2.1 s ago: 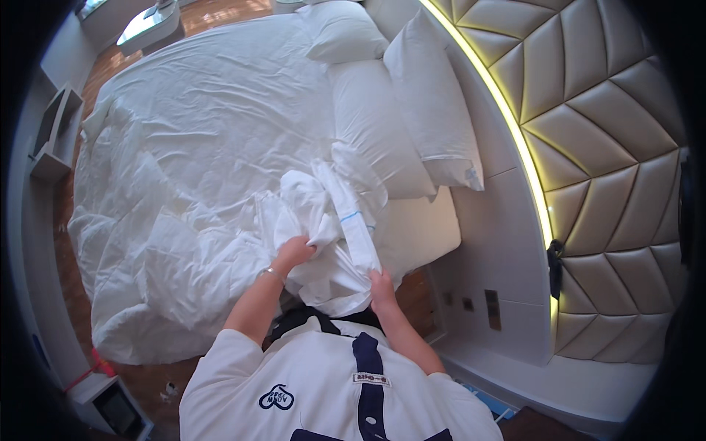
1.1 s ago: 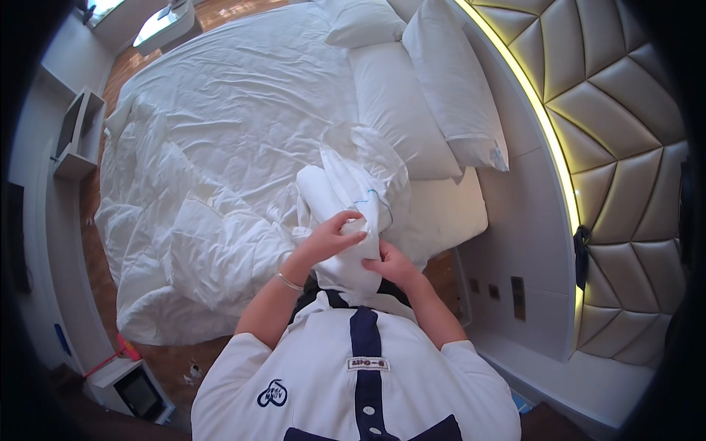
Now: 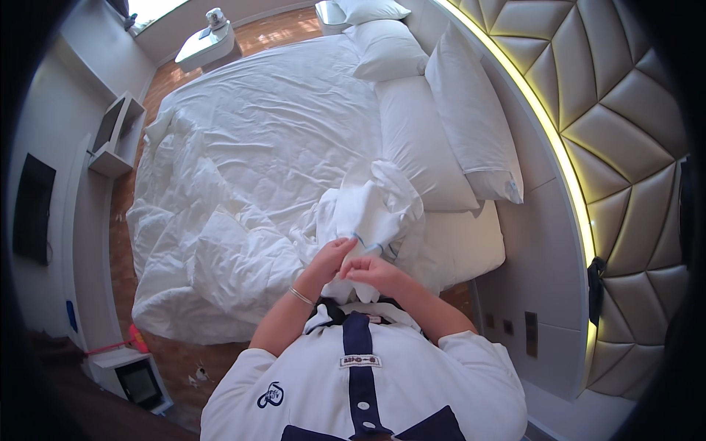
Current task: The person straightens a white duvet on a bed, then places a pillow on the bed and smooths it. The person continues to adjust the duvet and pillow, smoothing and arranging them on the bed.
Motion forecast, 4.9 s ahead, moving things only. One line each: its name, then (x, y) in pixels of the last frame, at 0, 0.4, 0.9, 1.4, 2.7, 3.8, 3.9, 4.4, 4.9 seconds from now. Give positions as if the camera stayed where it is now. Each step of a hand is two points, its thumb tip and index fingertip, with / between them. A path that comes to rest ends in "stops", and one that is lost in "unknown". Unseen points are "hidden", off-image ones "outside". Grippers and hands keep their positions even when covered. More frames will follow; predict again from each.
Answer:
white duvet cover with blue stripe: (364, 224) (369, 222) (371, 222) (384, 218) (376, 227) (363, 222) (365, 230) (375, 235) (368, 233)
left hand: (352, 242)/(355, 251) (384, 272)/(382, 275) (389, 266)/(379, 266) (348, 239)/(348, 249) (348, 142)/(321, 130) (377, 287)/(381, 287) (393, 305)/(398, 306) (362, 246)/(362, 248) (436, 269)/(442, 264)
right hand: (349, 273)/(343, 275) (395, 242)/(395, 243) (407, 232)/(419, 228) (353, 259)/(348, 251) (420, 194)/(414, 184) (369, 258)/(381, 238) (366, 256)/(377, 236) (431, 224)/(418, 220) (446, 247)/(419, 248)

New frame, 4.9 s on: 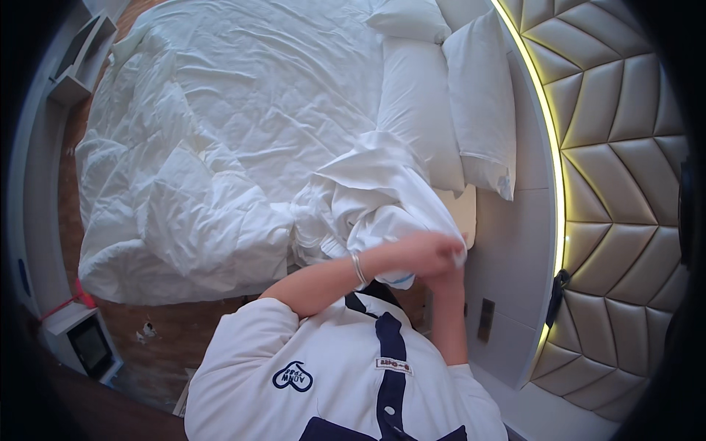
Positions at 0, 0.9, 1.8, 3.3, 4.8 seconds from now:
white duvet cover with blue stripe: (375, 204) (393, 214) (371, 220) (402, 218) (383, 217)
left hand: (447, 260)/(453, 255) (350, 200)/(349, 196) (388, 287)/(388, 281) (349, 171)/(357, 161) (341, 223)/(337, 209)
right hand: (458, 238)/(429, 232) (475, 229)/(471, 216) (400, 220)/(399, 202) (382, 225)/(382, 214) (436, 239)/(436, 235)

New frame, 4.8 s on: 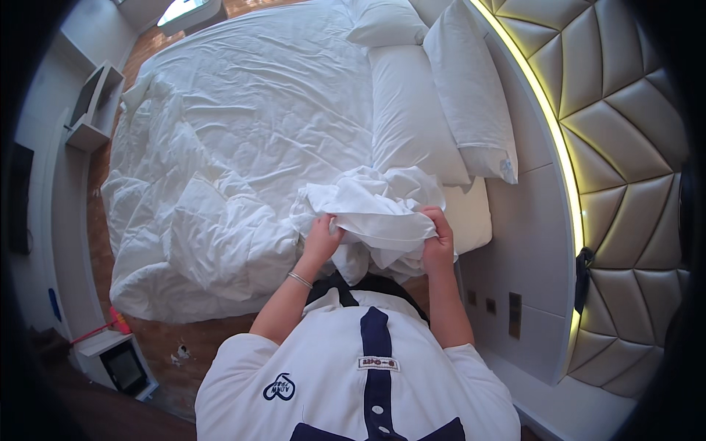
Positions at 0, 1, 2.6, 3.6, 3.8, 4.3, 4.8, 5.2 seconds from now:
white duvet cover with blue stripe: (373, 215) (385, 215) (375, 217) (371, 214) (371, 215) (390, 206) (388, 224) (382, 212)
left hand: (339, 227)/(335, 215) (366, 220)/(369, 197) (379, 222)/(380, 212) (357, 229)/(346, 213) (339, 213)/(343, 208) (319, 145)/(309, 135) (376, 212)/(371, 198) (294, 119)/(300, 107)
right hand: (421, 227)/(418, 222) (419, 248)/(435, 216) (428, 220)/(426, 214) (423, 209)/(419, 200) (432, 203)/(429, 197) (503, 174)/(498, 163) (419, 192)/(416, 183) (394, 232)/(402, 216)

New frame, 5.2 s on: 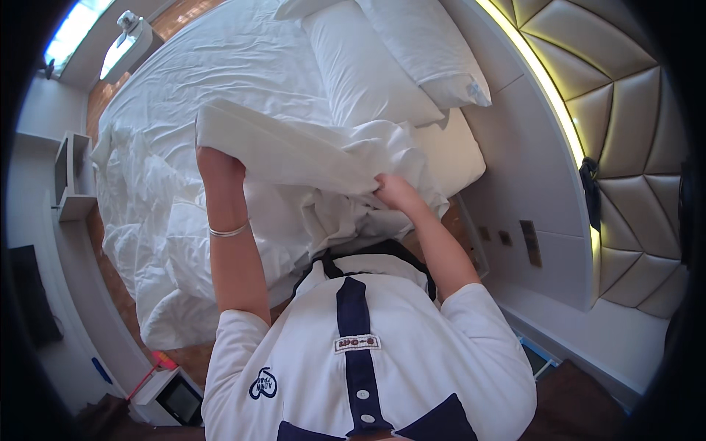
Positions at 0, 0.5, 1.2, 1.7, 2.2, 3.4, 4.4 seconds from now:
white duvet cover with blue stripe: (342, 176) (350, 175) (327, 175) (306, 129) (345, 166) (329, 168) (361, 176)
left hand: (217, 123)/(220, 109) (298, 164)/(287, 156) (252, 163)/(258, 153) (160, 109)/(176, 93) (296, 166)/(293, 170) (353, 228)/(352, 224) (324, 181)/(331, 167)
right hand: (369, 191)/(374, 172) (371, 207)/(378, 202) (333, 196)/(343, 169) (390, 114)/(387, 104) (407, 102)/(385, 98) (340, 173)/(346, 163) (373, 190)/(382, 173)

